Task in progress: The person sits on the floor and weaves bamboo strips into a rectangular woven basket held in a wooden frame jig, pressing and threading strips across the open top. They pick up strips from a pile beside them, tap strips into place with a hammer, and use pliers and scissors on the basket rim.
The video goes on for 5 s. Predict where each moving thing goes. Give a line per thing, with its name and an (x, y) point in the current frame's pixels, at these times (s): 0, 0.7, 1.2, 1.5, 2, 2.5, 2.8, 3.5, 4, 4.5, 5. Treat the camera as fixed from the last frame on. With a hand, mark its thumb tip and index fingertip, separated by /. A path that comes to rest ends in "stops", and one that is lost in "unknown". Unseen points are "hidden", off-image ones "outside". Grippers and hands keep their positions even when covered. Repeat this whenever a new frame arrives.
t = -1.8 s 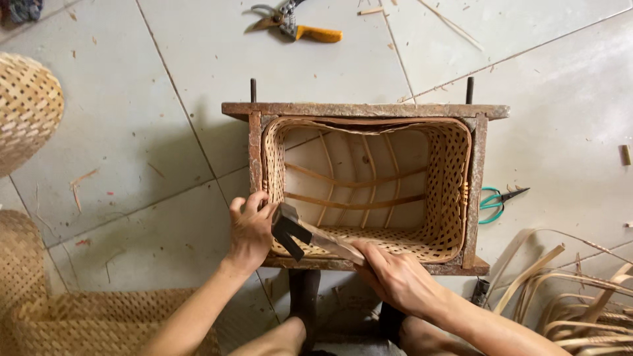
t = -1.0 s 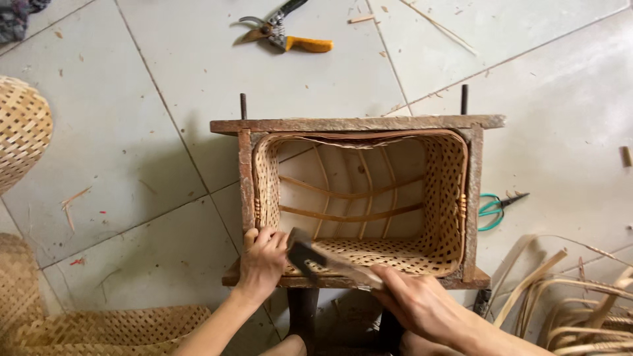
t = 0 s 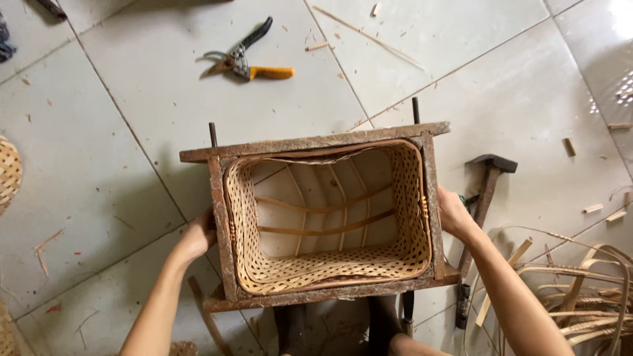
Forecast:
wooden-handled hammer: (485, 201) (485, 201) (485, 201) (485, 201) (498, 188) (386, 169) (371, 174) (459, 177) (510, 207) (488, 230) (508, 236)
reddish-brown wooden jig with woven basket: (326, 218) (321, 217) (323, 208) (323, 207) (323, 207) (323, 207) (323, 207) (323, 207) (328, 206) (246, 176) (79, 119)
left hand: (224, 226)/(224, 204) (184, 217)/(181, 204) (206, 214)/(210, 197) (307, 151)/(301, 133) (327, 164)/(318, 134) (324, 164)/(316, 138) (325, 166)/(316, 139) (330, 171)/(320, 141) (445, 273)/(461, 251) (350, 255)/(367, 236) (167, 210)/(183, 195)
right hand: (426, 196)/(427, 186) (470, 190)/(474, 172) (427, 198)/(422, 184) (434, 185)/(437, 170) (485, 187)/(499, 178) (386, 185)/(386, 155) (376, 187)/(376, 156) (435, 190)/(443, 164) (488, 215)/(501, 201) (471, 236)/(490, 222) (484, 234)/(504, 219)

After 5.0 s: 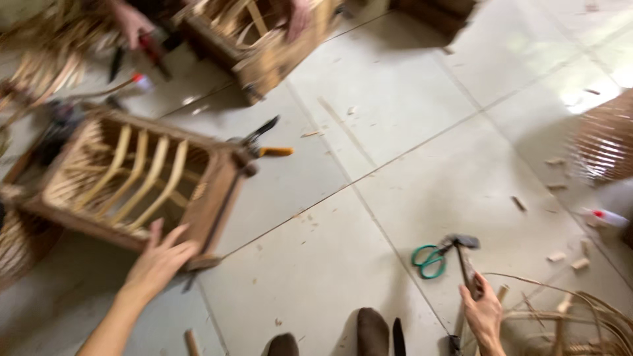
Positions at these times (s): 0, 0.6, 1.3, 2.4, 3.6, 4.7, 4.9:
wooden-handled hammer: (468, 272) (430, 159) outside (448, 121) (441, 313) hidden hidden
grey-brown wooden jig with woven basket: (435, 18) (435, 18) (435, 18) (465, 33) (387, 181) (335, 272) (342, 298)
bunch of bent bamboo strips: hidden hidden outside (477, 23) (386, 170) (339, 260) (343, 286)
rectangular bamboo rim hoop: hidden hidden hidden (467, 41) (377, 168) (339, 242) (346, 267)
left hand: (180, 259)/(195, 246) (310, 181)/(316, 168) (335, 175)/(327, 137) (354, 163)/(336, 131) (402, 258)/(395, 232) (351, 319)/(358, 304) outside/(351, 345)
right hand: (462, 283)/(477, 268) (443, 207)/(433, 209) (456, 11)/(453, 23) (426, 173)/(427, 178) outside outside outside

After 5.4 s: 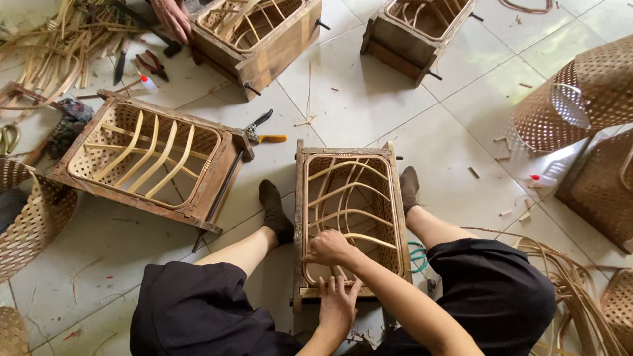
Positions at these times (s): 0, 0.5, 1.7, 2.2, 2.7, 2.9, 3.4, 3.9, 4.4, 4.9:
grey-brown wooden jig with woven basket: (351, 220) (351, 211) (345, 199) stops
bunch of bent bamboo strips: (351, 213) (353, 210) (356, 187) (368, 208) (385, 213) (383, 221) (365, 212) (354, 208) (351, 184) (296, 204)
rectangular bamboo rim hoop: (353, 218) (352, 210) (346, 199) stops
left hand: (355, 308)/(358, 275) (319, 242)/(291, 223) (308, 227)/(291, 213) (308, 226)/(291, 212) (308, 225)/(292, 211) (308, 228)/(291, 213) (308, 226)/(292, 212) (312, 221)/(295, 210) (315, 210)/(290, 197) (309, 189)/(315, 187)
right hand: (303, 262)/(323, 251) (307, 219)/(320, 216) (311, 178)/(318, 173) (360, 157)/(364, 166) (359, 164)/(362, 171) (361, 171)/(368, 153) (344, 164)/(356, 161) (332, 164)/(336, 164) (332, 153)/(332, 152) (307, 206)/(298, 152)

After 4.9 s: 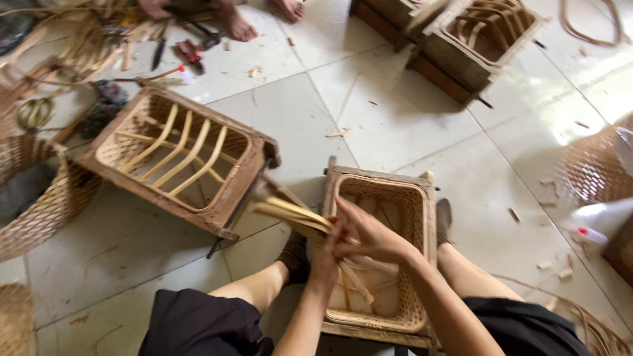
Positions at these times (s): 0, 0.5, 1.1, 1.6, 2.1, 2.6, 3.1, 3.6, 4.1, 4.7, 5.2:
grey-brown wooden jig with woven basket: (379, 255) (379, 255) (379, 255) (379, 255) (379, 255) (379, 255) (375, 264) (362, 262) stops
bunch of bent bamboo strips: (315, 227) (292, 197) (292, 111) (231, 98) (231, 98) (231, 98) (231, 98) hidden hidden hidden hidden
pair of long bamboo strips: hidden (343, 217) (343, 217) (343, 217) (345, 241) (362, 252) (468, 266) (497, 245) stops
bunch of short bamboo strips: hidden hidden hidden hidden (372, 268) (372, 268) (372, 268) (348, 270) (356, 275) (360, 261) (369, 250)
left hand: (335, 227)/(341, 224) (307, 205)/(304, 193) (338, 237)/(312, 211) (333, 245)/(308, 220) (332, 251)/(307, 225) (332, 246)/(307, 227) (323, 243)/(307, 237) (316, 246)/(302, 240) (315, 247)/(299, 240) stops
right hand: (332, 253)/(331, 190) (326, 226)/(324, 210) (315, 116)/(307, 106) (369, 192)/(369, 189) (339, 226)/(343, 232) (353, 248)/(350, 252) (449, 224)/(457, 216) (339, 300)/(336, 295) (340, 278)/(339, 270) (340, 262)/(339, 256) (341, 246)/(343, 239)

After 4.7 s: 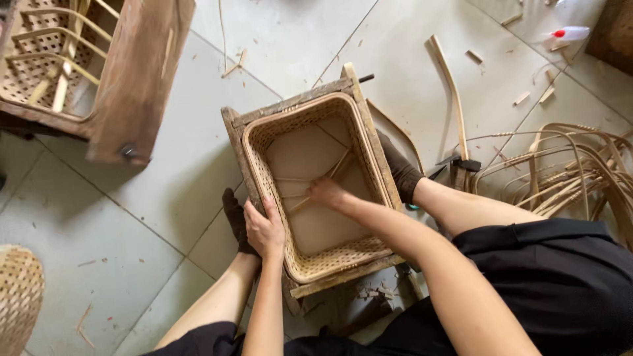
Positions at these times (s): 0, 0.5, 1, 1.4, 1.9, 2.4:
bunch of short bamboo strips: (318, 188) (320, 173) (345, 159) (469, 134) stops
rectangular bamboo rim hoop: (315, 188) (315, 188) (315, 188) (315, 188) (328, 184) (463, 70)
left hand: (267, 198)/(249, 198) (268, 198)/(249, 198) (364, 209)/(343, 191) (410, 246)/(389, 243) (338, 213)/(336, 203) (349, 245)/(345, 229)
right hand: (311, 192)/(307, 186) (303, 176)/(302, 168) (360, 159)/(358, 156) (377, 157)/(367, 153) (386, 247)/(394, 238) (486, 197)/(478, 192)

